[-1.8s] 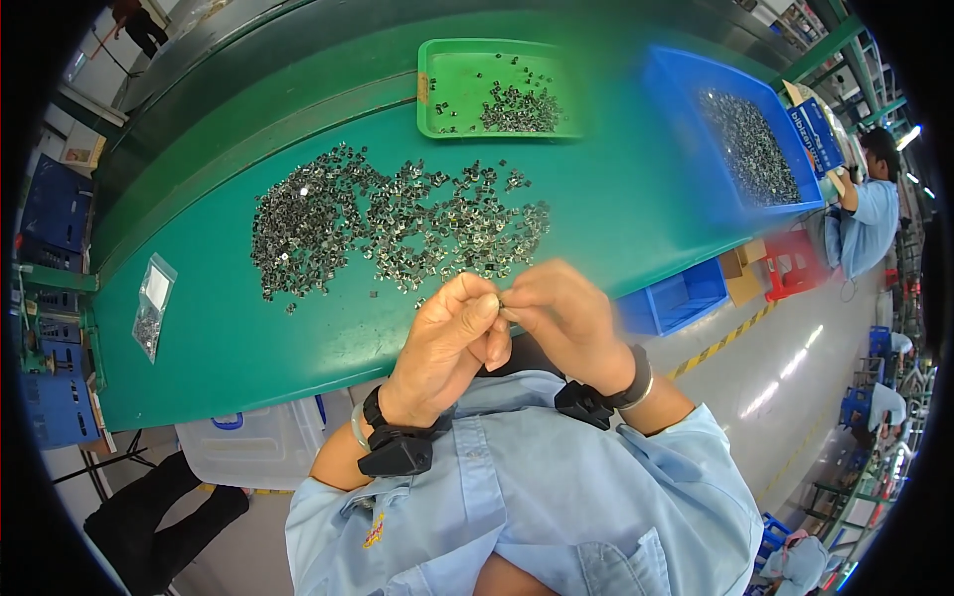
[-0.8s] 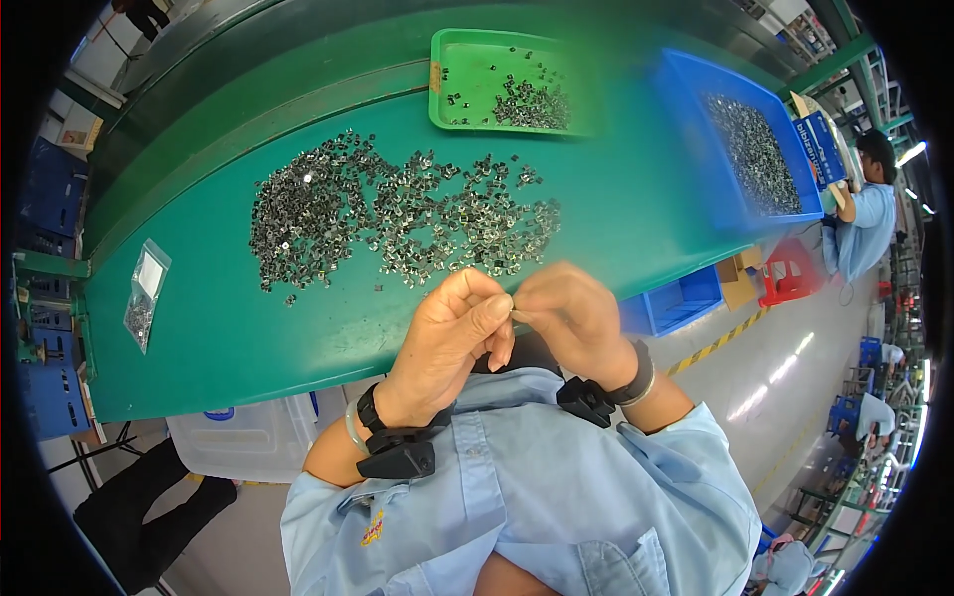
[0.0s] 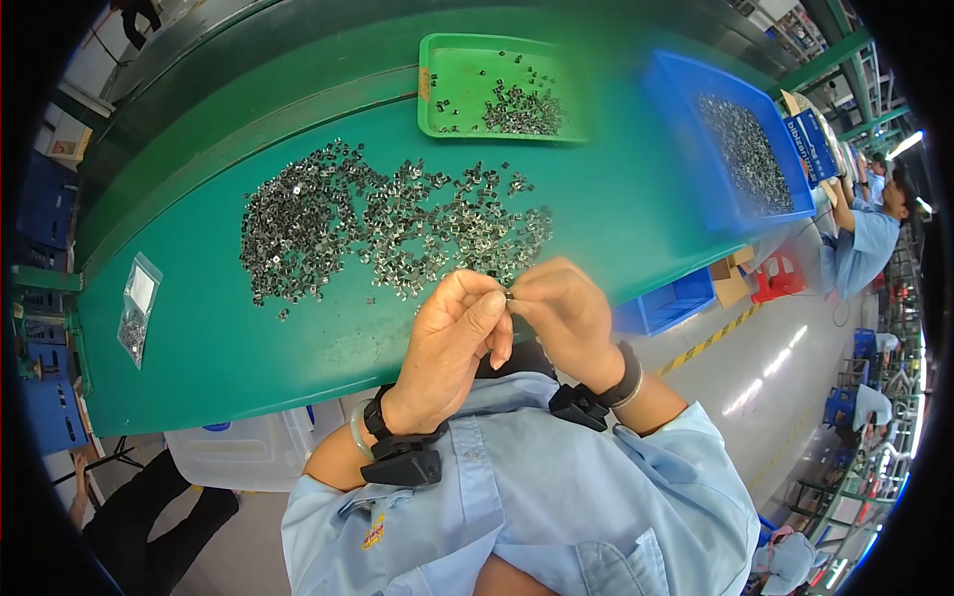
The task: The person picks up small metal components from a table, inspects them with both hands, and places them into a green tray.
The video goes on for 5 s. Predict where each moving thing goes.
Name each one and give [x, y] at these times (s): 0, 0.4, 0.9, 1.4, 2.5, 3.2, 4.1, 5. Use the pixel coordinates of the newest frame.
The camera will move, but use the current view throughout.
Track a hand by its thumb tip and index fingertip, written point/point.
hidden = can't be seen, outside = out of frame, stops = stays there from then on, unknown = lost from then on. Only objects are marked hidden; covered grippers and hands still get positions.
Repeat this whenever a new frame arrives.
small metal component: hidden hidden [554, 212] [539, 246] [499, 305] [506, 319] [501, 328] [504, 311]
left hand: [490, 294]/[499, 294] [471, 282]/[487, 273] [474, 292]/[491, 283] [492, 283]/[507, 278] [484, 303]/[497, 305] [492, 311]/[498, 318] [481, 320]/[499, 323] [483, 306]/[500, 304]
right hand: [510, 305]/[521, 295] [554, 138]/[553, 132] [566, 220]/[567, 207] [551, 258]/[559, 242] [510, 316]/[514, 300] [512, 327]/[518, 311] [507, 331]/[515, 320] [510, 315]/[514, 307]

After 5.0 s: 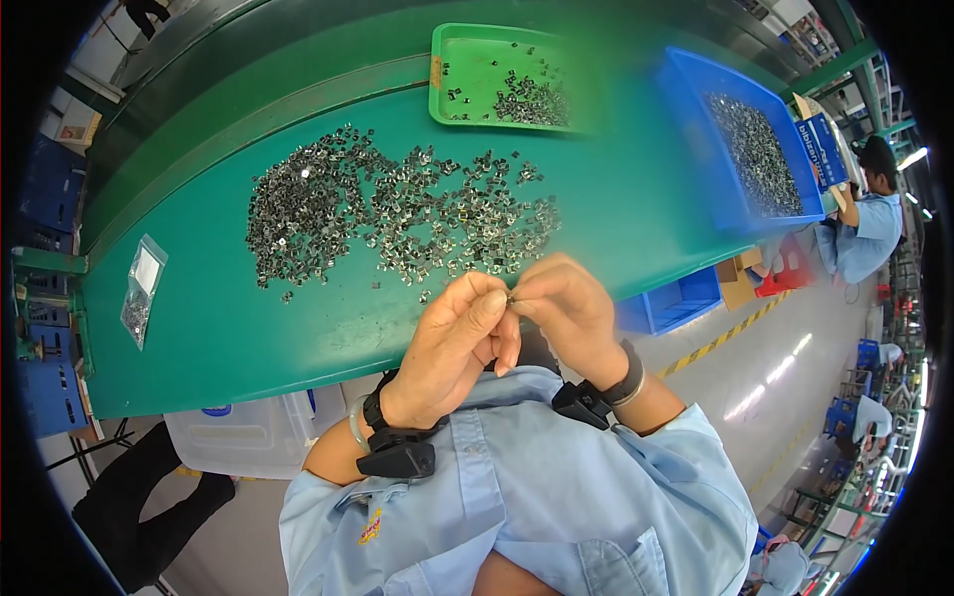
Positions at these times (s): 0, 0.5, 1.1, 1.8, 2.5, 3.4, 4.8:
small metal component: hidden hidden hidden hidden hidden [527, 231] [492, 287]
left hand: [489, 292]/[507, 291] [489, 293]/[503, 293] [494, 300]/[505, 294] [493, 293]/[508, 290] [474, 281]/[498, 270] [491, 276]/[509, 269] [474, 277]/[499, 293]
right hand: [516, 302]/[520, 294] [515, 308]/[519, 294] [516, 304]/[518, 292] [517, 302]/[520, 289] [583, 88]/[577, 85] [547, 239]/[547, 220] [506, 298]/[508, 280]

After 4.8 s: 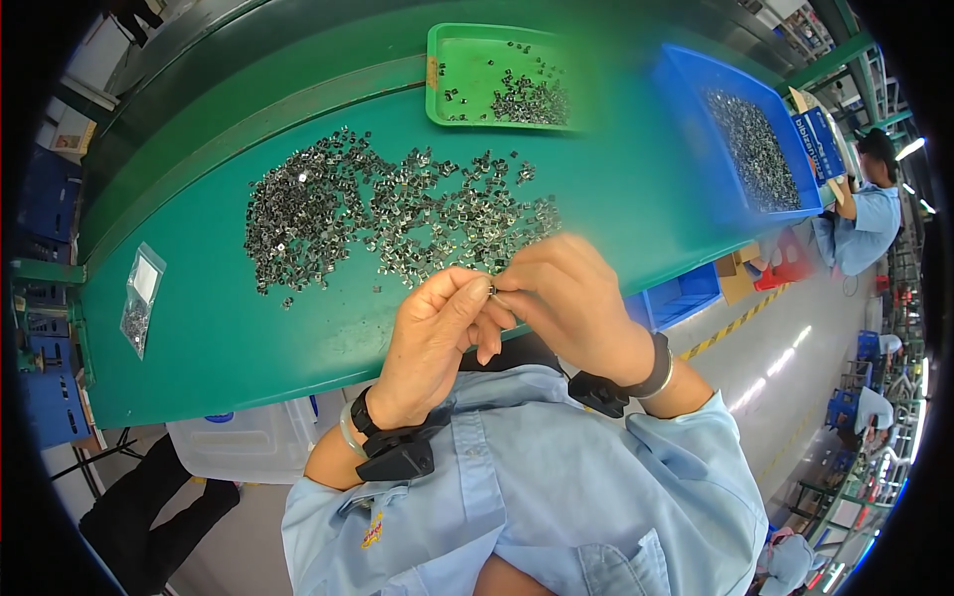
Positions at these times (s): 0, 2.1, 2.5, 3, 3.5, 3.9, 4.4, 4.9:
small metal component: [493, 289] [511, 304] [508, 303] [508, 285] hidden hidden hidden hidden
left hand: [475, 279]/[500, 294] [491, 295]/[501, 303] [493, 295]/[498, 303] [489, 281]/[503, 286] [476, 284]/[493, 281] [478, 290]/[492, 284] stops
right hand: [507, 299]/[510, 281] [518, 309]/[524, 297] [511, 309]/[517, 295] [522, 285]/[527, 270] [572, 116]/[571, 104] [572, 207]/[565, 197] [592, 167]/[587, 154] [596, 186]/[596, 175]

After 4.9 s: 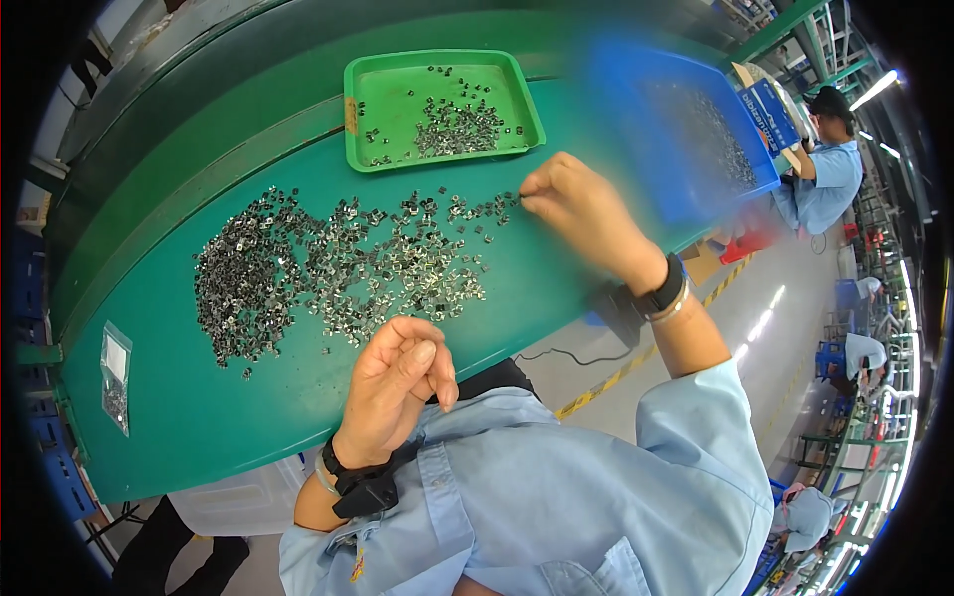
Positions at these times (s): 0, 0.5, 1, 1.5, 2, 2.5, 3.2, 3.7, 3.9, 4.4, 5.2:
small metal component: [522, 197] [446, 336] [446, 343] [451, 356] [461, 348] [458, 355] [459, 333] hidden hidden hidden hidden
small metal component: hidden hidden hidden hidden hidden hidden hidden hidden [518, 194] [507, 237] [454, 336]
left hand: [422, 347]/[439, 334] [428, 336]/[448, 331] [425, 340]/[444, 340] [428, 348]/[444, 354] [435, 344]/[453, 347] [436, 349]/[446, 354] [434, 325]/[453, 328] [429, 337]/[449, 327] [440, 343]/[456, 333] [436, 334]/[453, 327] [431, 336]/[450, 334]
right hand: [536, 208]/[534, 196] [464, 339]/[456, 328] [458, 349]/[457, 337] [462, 361]/[460, 344] [469, 355]/[471, 342] [466, 356]/[468, 346] [471, 334]/[476, 325] [513, 125]/[516, 116] [528, 198]/[533, 185] [514, 255]/[509, 229] [467, 345]/[456, 323]

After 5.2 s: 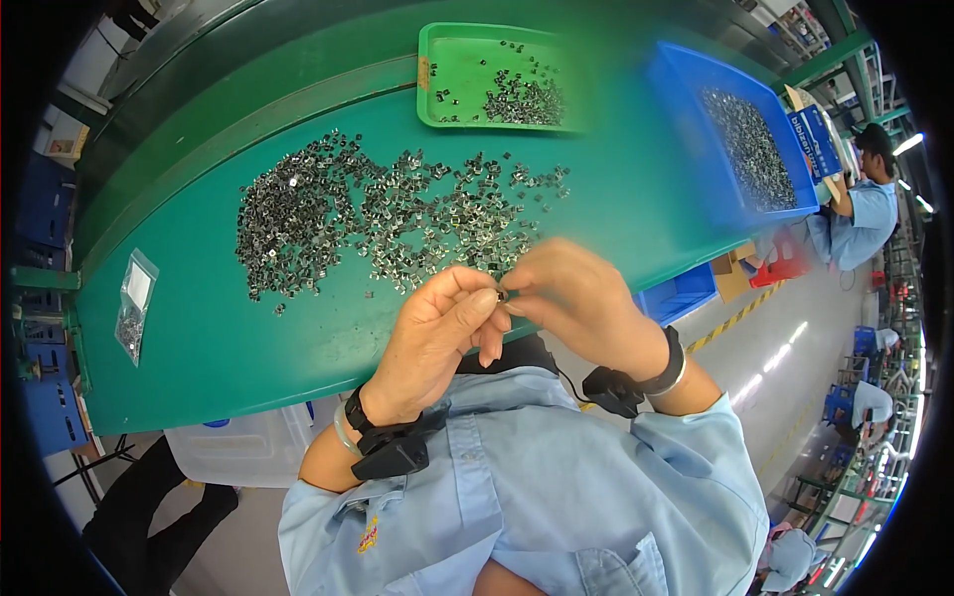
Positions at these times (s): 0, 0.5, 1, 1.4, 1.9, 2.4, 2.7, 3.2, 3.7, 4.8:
small metal component: [502, 295] [502, 297] [504, 309] [511, 304] [513, 311] [513, 311] [520, 303] hidden hidden hidden
small metal component: hidden hidden hidden hidden hidden hidden hidden hidden [564, 171] [498, 296]
right hand: [514, 306]/[509, 280] [518, 304]/[517, 290] [514, 318]/[517, 301] [517, 310]/[520, 299] [519, 315]/[526, 307] [517, 317]/[526, 309] [521, 313]/[530, 302] [560, 70]/[559, 64] [579, 178]/[580, 165] [512, 304]/[512, 286]

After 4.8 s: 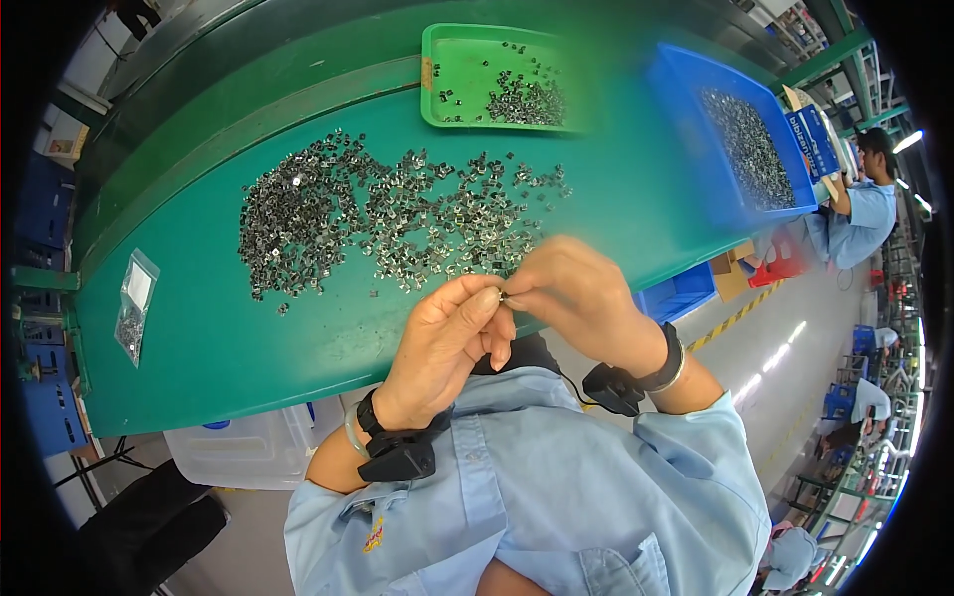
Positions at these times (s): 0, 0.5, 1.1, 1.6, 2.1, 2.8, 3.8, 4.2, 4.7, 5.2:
small metal component: hidden hidden hidden hidden hidden hidden hidden [568, 170] [538, 247] [492, 288]
left hand: [480, 286]/[507, 287] [487, 290]/[506, 291] [490, 297]/[507, 298] [491, 304]/[502, 315] [491, 301]/[504, 306] [492, 300]/[498, 310] [476, 291]/[496, 286] [482, 301]/[499, 294] [492, 283]/[515, 276] [468, 280]/[494, 283]
right hand: [517, 303]/[518, 285] [516, 303]/[517, 288] [520, 303]/[523, 289] [513, 319]/[518, 303] [519, 316]/[525, 302] [514, 316]/[520, 308] [574, 124]/[568, 112] [581, 178]/[574, 165] [548, 253]/[547, 241] [503, 296]/[508, 281]

